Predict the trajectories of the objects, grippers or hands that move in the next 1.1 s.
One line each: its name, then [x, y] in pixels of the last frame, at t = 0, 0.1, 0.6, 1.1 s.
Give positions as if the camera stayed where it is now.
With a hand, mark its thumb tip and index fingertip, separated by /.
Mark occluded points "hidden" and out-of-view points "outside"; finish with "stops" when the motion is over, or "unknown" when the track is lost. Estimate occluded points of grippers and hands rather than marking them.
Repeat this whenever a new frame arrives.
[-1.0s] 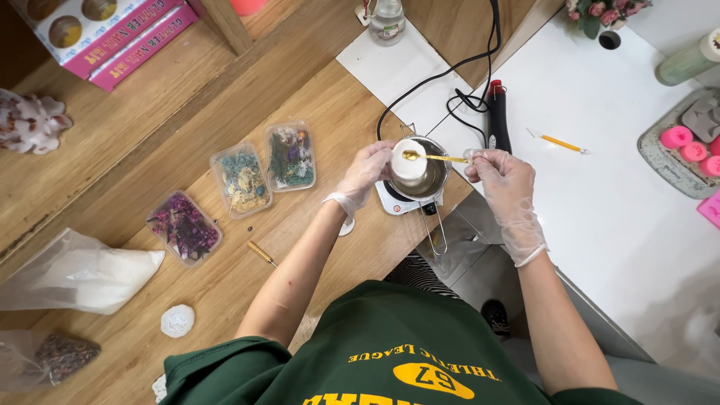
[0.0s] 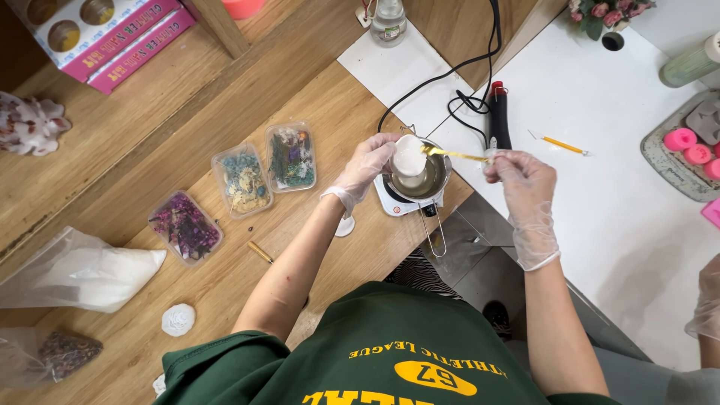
small white cup: [409, 158] [404, 157] [394, 160] [407, 150]
gold long-handled spoon: [458, 155] [466, 150] [444, 176] [446, 177]
left hand: [394, 147]/[405, 141] [389, 148]/[400, 143] [380, 149]/[390, 144] [395, 156]/[399, 138]
right hand: [497, 159]/[491, 158] [505, 155]/[501, 152] [476, 174]/[472, 175] [468, 177]/[466, 173]

